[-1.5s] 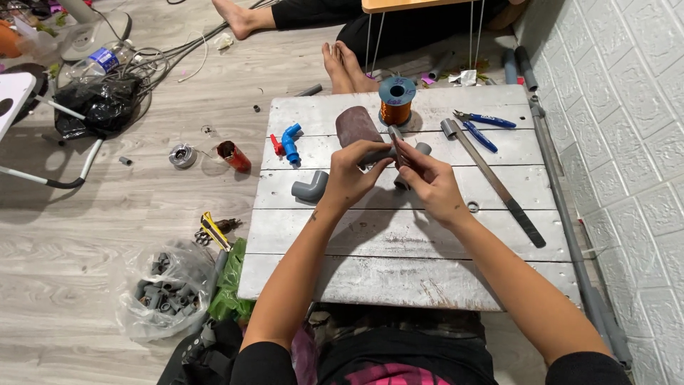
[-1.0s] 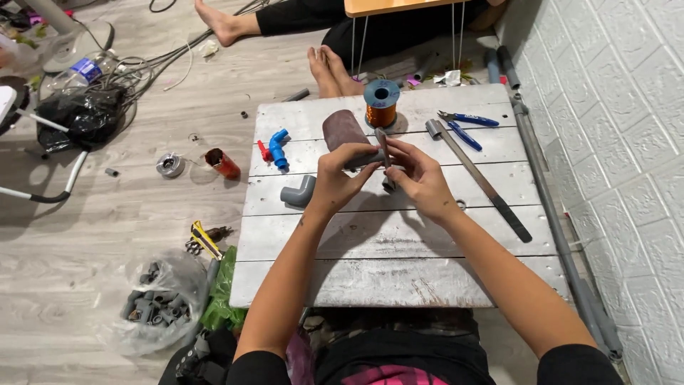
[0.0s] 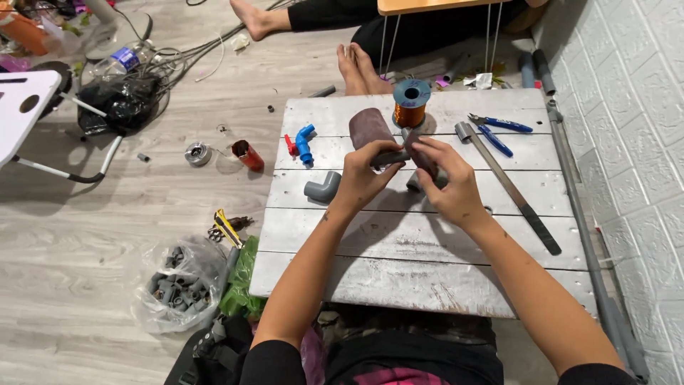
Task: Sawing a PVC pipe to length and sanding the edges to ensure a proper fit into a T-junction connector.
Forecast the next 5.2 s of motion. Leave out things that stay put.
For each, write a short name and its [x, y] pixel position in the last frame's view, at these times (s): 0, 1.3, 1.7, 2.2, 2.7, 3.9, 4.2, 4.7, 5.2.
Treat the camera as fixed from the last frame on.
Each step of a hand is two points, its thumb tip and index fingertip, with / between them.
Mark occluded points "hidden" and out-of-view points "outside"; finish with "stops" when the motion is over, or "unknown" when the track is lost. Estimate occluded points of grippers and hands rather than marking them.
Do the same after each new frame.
short gray PVC pipe: [389, 157] [387, 158] [392, 163] [395, 163] [393, 162] [385, 151] [379, 146] [383, 148] [394, 157]
folded brown sandpaper strip: [420, 156] [424, 149] [422, 157] [421, 164] [420, 165] [406, 154] [401, 156] [423, 142] [410, 148]
left hand: [402, 164]/[401, 148] [404, 166]/[396, 139] [407, 168]/[404, 153] [408, 169]/[408, 154] [406, 165]/[408, 151] [398, 152]/[395, 139] [393, 147]/[389, 135] [401, 150]/[395, 137] [409, 161]/[406, 147]
right hand: [416, 168]/[414, 142] [422, 162]/[421, 133] [416, 172]/[422, 140] [414, 171]/[419, 146] [413, 168]/[418, 147] [407, 169]/[404, 140] [407, 171]/[399, 140] [430, 158]/[429, 124] [418, 163]/[411, 133]

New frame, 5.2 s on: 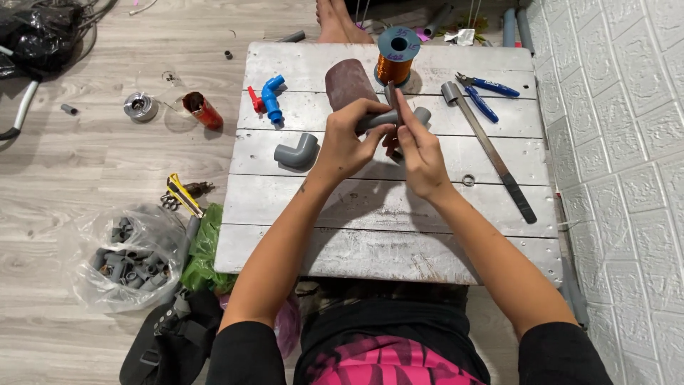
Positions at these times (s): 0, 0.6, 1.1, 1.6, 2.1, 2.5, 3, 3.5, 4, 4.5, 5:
short gray PVC pipe: [377, 120] [368, 109] [392, 133] [385, 122] [339, 87] [372, 111] [384, 122] stops
folded brown sandpaper strip: [395, 110] [397, 117] [412, 101] [402, 115] [411, 116] [413, 108] [406, 120] [410, 126] [410, 131] stops
left hand: [393, 125]/[391, 109] [388, 113]/[385, 98] [408, 136]/[409, 122] [400, 127]/[395, 111] [354, 92]/[346, 77] [380, 117]/[384, 103] [398, 129]/[400, 112] [396, 129]/[399, 114] stops
right hand: [404, 127]/[397, 92] [405, 134]/[398, 94] [423, 106]/[411, 71] [411, 126]/[400, 95] [416, 134]/[411, 93] [414, 134]/[424, 94] [393, 138]/[410, 95] [395, 138]/[409, 106] [400, 134]/[406, 107] stops

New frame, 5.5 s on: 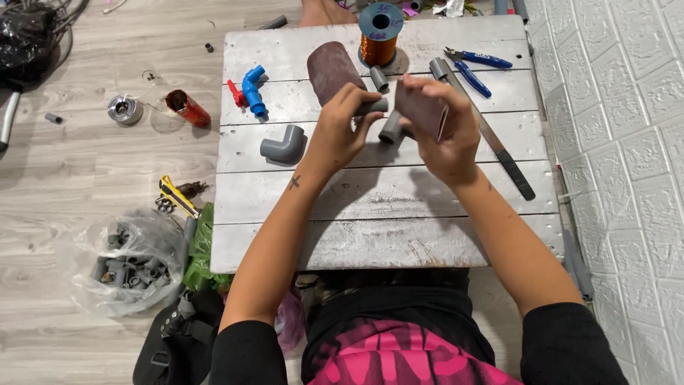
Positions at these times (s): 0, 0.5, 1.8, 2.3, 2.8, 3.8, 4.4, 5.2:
short gray PVC pipe: [369, 107] [376, 137] [394, 176] [359, 168] [352, 157] [373, 158] [366, 99] [379, 102]
folded brown sandpaper strip: [420, 109] [419, 98] [430, 94] [417, 177] [421, 172] [427, 171] [390, 74] [398, 97]
left hand: [383, 109]/[381, 98] [385, 145]/[394, 132] [402, 190]/[413, 162] [366, 175]/[366, 155] [431, 196]/[419, 169] [364, 165]/[371, 152] [372, 109]/[370, 86] [376, 109]/[377, 88]
right hand: [398, 113]/[420, 86] [399, 109]/[420, 74] [435, 89]/[422, 77] [419, 213]/[418, 186] [645, 172]/[581, 169] [420, 190]/[432, 179] [395, 100]/[396, 52] [384, 120]/[385, 82]

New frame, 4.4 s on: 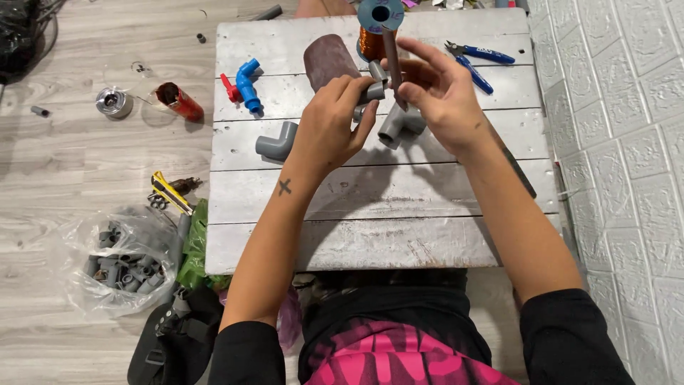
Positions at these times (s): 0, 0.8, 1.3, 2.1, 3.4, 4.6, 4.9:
short gray PVC pipe: [368, 94] [381, 96] [383, 97] [372, 92] [363, 88] [359, 86] [347, 82]
folded brown sandpaper strip: [393, 66] [401, 91] [400, 88] [392, 86] [392, 110] [382, 78] [378, 84]
left hand: [374, 103]/[371, 79] [378, 102]/[379, 81] [373, 99]/[381, 81] [374, 100]/[371, 80] [368, 96]/[364, 77] [363, 96]/[361, 77] [355, 87]/[353, 73]
right hand: [398, 94]/[399, 42] [386, 114]/[388, 74] [388, 111]/[388, 70] [390, 103]/[397, 73] [383, 128]/[376, 75] [400, 106]/[391, 63] [400, 108]/[383, 75]

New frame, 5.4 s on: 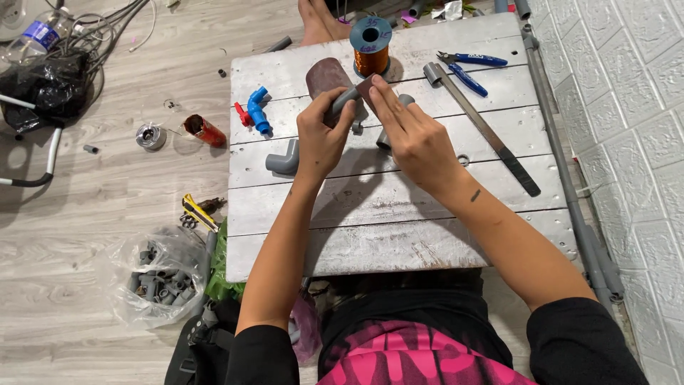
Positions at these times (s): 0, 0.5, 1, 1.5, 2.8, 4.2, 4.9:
folded brown sandpaper strip: [370, 92] [367, 92] [362, 94] [368, 99] [377, 114] [394, 106] [374, 103]
left hand: [352, 100]/[350, 89] [351, 97]/[350, 87] [347, 98]/[352, 90] [348, 119]/[357, 96] [356, 109]/[359, 98] [338, 104]/[349, 100] [361, 110]/[354, 99]
right hand: [398, 113]/[367, 87] [400, 113]/[369, 85] [390, 109]/[360, 93] [388, 108]/[368, 97] [382, 127]/[368, 89] [398, 118]/[382, 77] [388, 114]/[372, 81]

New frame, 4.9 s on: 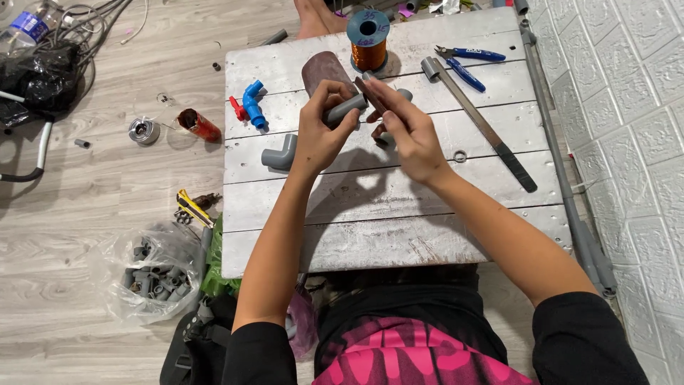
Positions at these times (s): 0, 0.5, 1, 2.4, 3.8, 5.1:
short gray PVC pipe: [345, 109] [351, 106] [360, 110] [361, 111] [366, 113] [352, 107]
folded brown sandpaper strip: [372, 101] [370, 95] [383, 104] [381, 108] [387, 100] [375, 94]
left hand: [358, 108]/[351, 97] [360, 108]/[361, 93] [369, 117]/[368, 100] [366, 120]/[372, 103] [369, 121]/[374, 106] [362, 111]/[358, 93]
right hand: [386, 112]/[369, 78] [370, 124]/[374, 81] [379, 125]/[374, 87] [376, 121]/[372, 86] [392, 111]/[380, 81] [383, 121]/[375, 74]

